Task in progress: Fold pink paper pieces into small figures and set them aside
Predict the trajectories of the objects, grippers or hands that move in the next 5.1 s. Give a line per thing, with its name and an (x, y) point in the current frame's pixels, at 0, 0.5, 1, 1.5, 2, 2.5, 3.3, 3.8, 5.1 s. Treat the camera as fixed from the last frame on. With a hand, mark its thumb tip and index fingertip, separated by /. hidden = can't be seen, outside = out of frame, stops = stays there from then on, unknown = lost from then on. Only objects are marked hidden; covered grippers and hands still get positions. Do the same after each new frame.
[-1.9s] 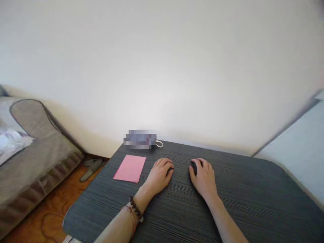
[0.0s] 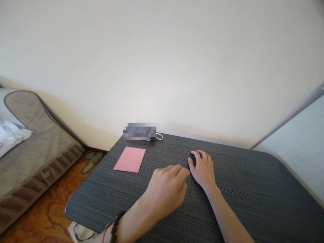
light pink paper sheet: (130, 159) (130, 159) (130, 159) (135, 159) (134, 160) (143, 156) (196, 162) stops
left hand: (183, 180)/(188, 181) (174, 160)/(172, 162) (144, 156)/(136, 148) (136, 155)/(127, 148) (129, 150)/(127, 150) (138, 146)/(137, 146) (187, 162)/(186, 158) (184, 157)/(185, 155) (185, 158)/(185, 156)
right hand: (193, 159)/(192, 153) (192, 159)/(193, 153) (192, 159)/(192, 153) (192, 159)/(192, 153) (192, 159)/(192, 153) (191, 159)/(192, 153) (200, 162)/(197, 161) (201, 165)/(194, 160) (198, 164)/(196, 160)

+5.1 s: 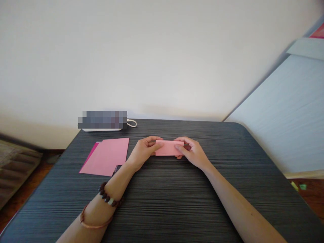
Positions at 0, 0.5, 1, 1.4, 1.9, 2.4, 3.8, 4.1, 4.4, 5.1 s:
light pink paper sheet: (169, 148) (168, 149) (168, 148) (169, 149) (169, 148) (169, 148) (170, 158) stops
left hand: (163, 144)/(163, 141) (162, 143)/(162, 141) (162, 143)/(162, 141) (162, 143)/(162, 141) (162, 143)/(162, 141) (162, 142)/(162, 141) (167, 151)/(167, 152) (167, 154)/(168, 154) (166, 155)/(167, 156) (166, 152)/(165, 153)
right hand: (177, 146)/(174, 142) (176, 147)/(174, 141) (176, 148)/(174, 142) (176, 147)/(174, 142) (176, 148)/(174, 142) (176, 148)/(174, 142) (172, 152)/(171, 154) (172, 153)/(170, 155) (171, 155)/(169, 156) (173, 154)/(173, 156)

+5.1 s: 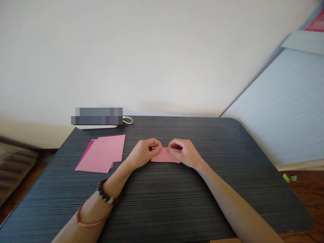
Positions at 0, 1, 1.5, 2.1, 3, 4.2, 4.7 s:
left hand: (162, 148)/(161, 149) (159, 145)/(158, 146) (160, 146)/(161, 147) (154, 146)/(159, 146) (156, 147)/(160, 147) (157, 142)/(159, 145) (161, 148)/(162, 150)
right hand: (169, 150)/(169, 152) (170, 145)/(168, 147) (171, 147)/(170, 149) (173, 145)/(171, 148) (171, 146)/(170, 149) (175, 141)/(176, 150) (169, 146)/(167, 150)

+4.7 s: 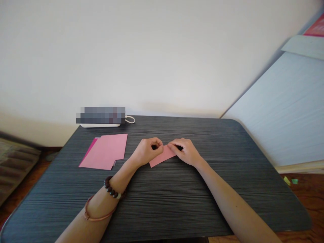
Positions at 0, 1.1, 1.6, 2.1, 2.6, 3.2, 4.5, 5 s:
light pink paper sheet: (163, 155) (168, 151) (167, 151) stops
left hand: (162, 147)/(163, 149) (164, 149)/(169, 147) stops
right hand: (170, 146)/(168, 149) (173, 145)/(175, 145) (177, 149)/(170, 145) (176, 150)/(169, 146) (177, 153)/(167, 147) (177, 154)/(167, 147) unknown

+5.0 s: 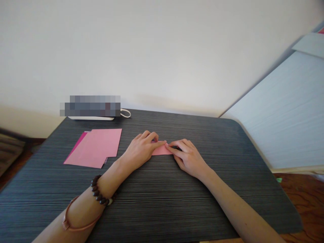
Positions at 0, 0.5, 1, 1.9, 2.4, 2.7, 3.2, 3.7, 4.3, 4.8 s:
light pink paper sheet: (162, 150) (162, 149) (163, 149) (167, 149) (169, 150) (169, 150) (164, 154) (167, 147) stops
left hand: (156, 146)/(166, 143) (157, 145)/(165, 143) (158, 146)/(166, 143) (166, 146)/(163, 145) (167, 148)/(168, 145) (167, 147)/(168, 145) (158, 149)/(167, 146) (164, 147)/(166, 144) (168, 154)/(171, 152) (168, 155)/(171, 154)
right hand: (175, 153)/(164, 147) (174, 154)/(164, 148) (176, 158)/(167, 150) (178, 152)/(168, 147) (183, 156)/(175, 152) (181, 156)/(172, 149) (180, 154)/(175, 142) (174, 160)/(172, 152) (176, 156)/(174, 150) (175, 156)/(173, 153)

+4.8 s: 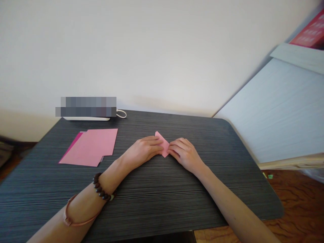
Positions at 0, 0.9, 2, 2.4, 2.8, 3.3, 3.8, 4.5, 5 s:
right hand: (169, 153)/(167, 151) (167, 155)/(166, 150) (171, 147)/(172, 149) (171, 146)/(173, 149) (171, 146)/(173, 149) (171, 146)/(172, 149) (171, 146)/(173, 148) (168, 148)/(174, 146) (174, 148)/(177, 146)

